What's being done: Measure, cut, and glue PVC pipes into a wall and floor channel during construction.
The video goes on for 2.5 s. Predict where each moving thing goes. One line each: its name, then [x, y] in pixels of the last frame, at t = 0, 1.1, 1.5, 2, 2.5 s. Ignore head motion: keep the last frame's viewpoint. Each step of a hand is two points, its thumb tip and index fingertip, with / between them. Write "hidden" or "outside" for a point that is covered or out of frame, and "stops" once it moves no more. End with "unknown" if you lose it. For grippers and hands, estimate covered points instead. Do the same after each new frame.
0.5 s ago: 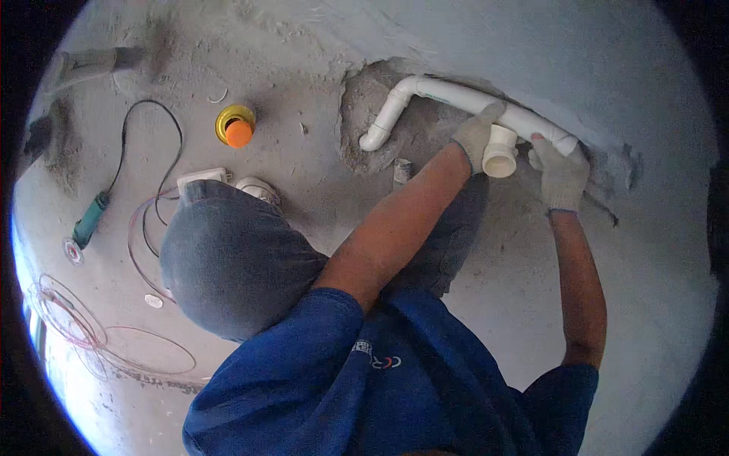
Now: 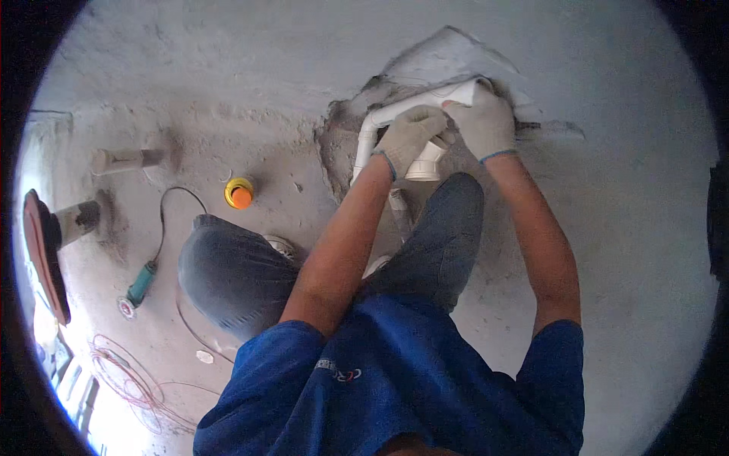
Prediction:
white bent PVC pipe assembly: [390, 112] [433, 136] [420, 130] stops
left hand: [444, 119]/[448, 123] [439, 108]/[449, 79] [431, 109]/[457, 77] [425, 103]/[454, 71] [424, 108]/[454, 74]
right hand: [450, 101]/[466, 96] [459, 117]/[474, 95] [434, 124]/[445, 99] [417, 102]/[429, 91] [418, 104]/[435, 84]

